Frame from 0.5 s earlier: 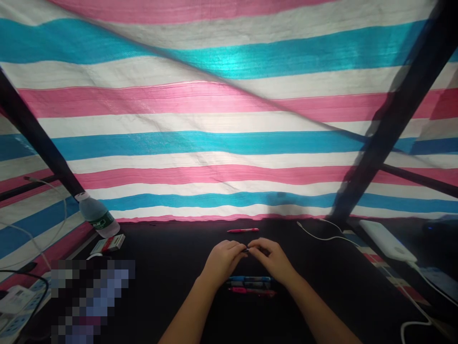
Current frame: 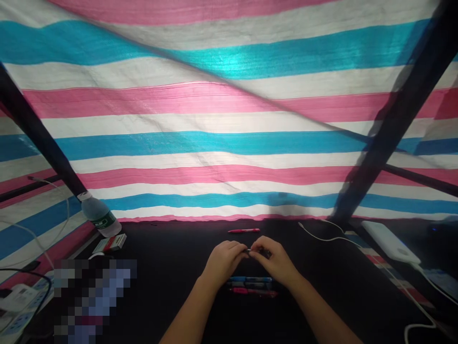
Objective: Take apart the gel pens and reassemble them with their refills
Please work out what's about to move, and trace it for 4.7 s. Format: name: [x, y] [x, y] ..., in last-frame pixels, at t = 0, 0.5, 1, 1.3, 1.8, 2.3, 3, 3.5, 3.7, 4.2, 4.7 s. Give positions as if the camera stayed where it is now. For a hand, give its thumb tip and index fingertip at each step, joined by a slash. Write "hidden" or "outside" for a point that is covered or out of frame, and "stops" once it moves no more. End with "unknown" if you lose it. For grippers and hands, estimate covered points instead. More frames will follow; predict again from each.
black gel pen: [249, 251] [249, 251] [248, 251] [258, 240] [277, 241] [275, 242] [252, 259] [255, 270] [257, 274] [257, 273] [253, 273]
left hand: [247, 255]/[248, 251] [248, 257]/[250, 252] [246, 254]/[250, 248] [248, 254]/[247, 239] [242, 251]/[244, 250] [244, 248]/[248, 247] [240, 263]/[242, 262] [253, 281]/[253, 271] [254, 289]/[254, 275] [255, 295]/[255, 276] [236, 241]/[238, 237]
right hand: [249, 250]/[251, 252] [250, 246]/[254, 259] [249, 250]/[251, 259] [264, 233]/[263, 234] [298, 226]/[299, 242] [302, 225]/[296, 245] [264, 233]/[261, 244] [260, 237]/[256, 230] [257, 240]/[253, 226] [255, 240]/[253, 242] [263, 230]/[262, 241]

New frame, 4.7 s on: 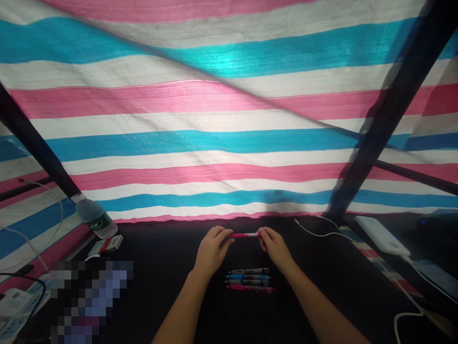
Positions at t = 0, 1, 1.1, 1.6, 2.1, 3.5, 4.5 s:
left hand: [233, 239]/[235, 235] [234, 239]/[235, 246] [237, 242]/[236, 241] [236, 240]/[237, 249] [239, 244]/[239, 244] [244, 241]/[244, 244] [244, 243]/[242, 246]
right hand: [259, 227]/[259, 238] [259, 231]/[256, 236] [259, 232]/[255, 236] [258, 233]/[253, 236] [258, 233]/[253, 237] [255, 237]/[256, 235] [249, 239]/[248, 241]

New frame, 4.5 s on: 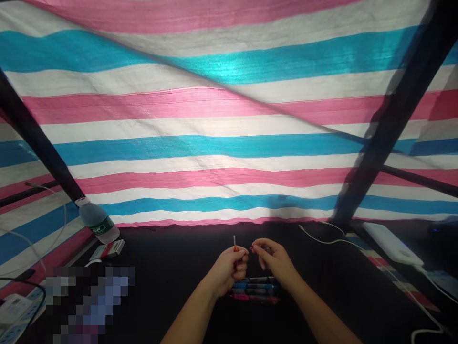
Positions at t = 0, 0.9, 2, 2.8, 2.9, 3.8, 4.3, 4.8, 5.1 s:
pink-red gel pen: [250, 250] [255, 244] [249, 243] [249, 244] [249, 244] [247, 245] [253, 241] [245, 244] [243, 248]
left hand: [248, 250]/[246, 253] [243, 242]/[246, 242] [243, 245]/[240, 244] [244, 246]/[242, 246] [245, 247]/[242, 246] [246, 246]/[245, 245] [245, 245]/[244, 245] [243, 245]/[241, 241] [247, 252]/[249, 239]
right hand: [253, 246]/[252, 247] [258, 243]/[255, 242] [258, 242]/[257, 242] [257, 243]/[257, 244] [257, 243]/[257, 244] [268, 234]/[262, 233] [270, 233]/[264, 234] [254, 248]/[249, 247] [249, 255]/[246, 259]

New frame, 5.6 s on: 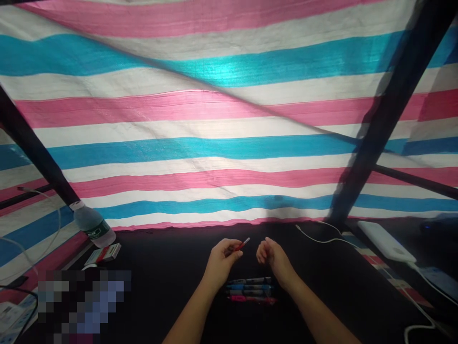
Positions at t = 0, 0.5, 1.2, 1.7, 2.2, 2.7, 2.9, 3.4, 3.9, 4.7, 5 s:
pink-red gel pen: [238, 247] [244, 249] [242, 248] [229, 237] [228, 238] [222, 245] [224, 246] [214, 242] [216, 244] [224, 247] [224, 244]
red ink refill: [243, 244] [249, 249] [244, 248] [240, 247] [244, 244] [245, 253] [244, 254] [244, 246] [242, 250] [243, 251] [244, 245]
left hand: [242, 253]/[242, 244] [239, 251]/[247, 247] [243, 250]/[244, 248] [227, 238]/[227, 233] [232, 245]/[222, 247] [235, 244]/[231, 237] [238, 244]/[234, 249] [226, 234]/[229, 236] [230, 236]/[233, 238] [237, 242]/[236, 237] [230, 242]/[229, 240]

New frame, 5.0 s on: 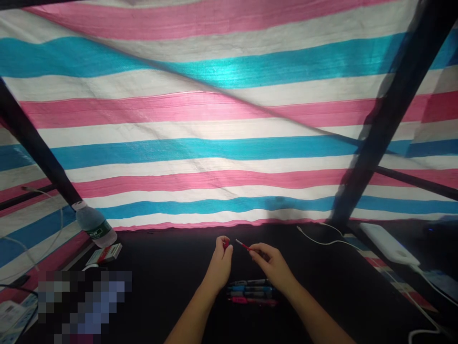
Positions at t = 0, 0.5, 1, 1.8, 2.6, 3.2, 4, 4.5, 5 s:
pink-red gel pen: [225, 245] [230, 242] [233, 242] [243, 246] [243, 244] [244, 250] [247, 256] stops
left hand: [231, 243]/[231, 241] [233, 243]/[237, 244] [233, 244]/[236, 244] [242, 250]/[244, 248] [237, 247]/[240, 245] [236, 249]/[241, 247] [244, 256]/[248, 255] stops
right hand: [250, 251]/[247, 253] [251, 250]/[248, 252] [250, 251]/[248, 252] [258, 254]/[252, 235] [255, 247]/[249, 242] [253, 252]/[249, 251] [252, 253]/[249, 253] [253, 253]/[251, 252] [253, 251]/[251, 249]

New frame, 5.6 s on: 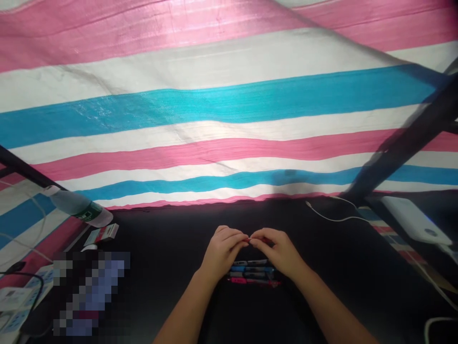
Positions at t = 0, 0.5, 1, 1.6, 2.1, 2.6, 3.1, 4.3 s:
pink-red gel pen: [249, 240] [249, 240] [250, 240] [251, 235] [283, 229] [284, 230] [283, 232] [258, 255]
left hand: [247, 243]/[251, 239] [246, 242]/[249, 238] [247, 243]/[250, 238] [245, 241]/[246, 231] [237, 235]/[242, 231] [238, 237]/[244, 234] [239, 236]/[245, 232] [253, 290]/[256, 255]
right hand: [251, 239]/[252, 246] [252, 238]/[250, 246] [252, 232]/[254, 249] [261, 227]/[260, 231] [312, 213]/[305, 229] [312, 215]/[310, 233] [315, 214]/[307, 236] [257, 268]/[251, 246]

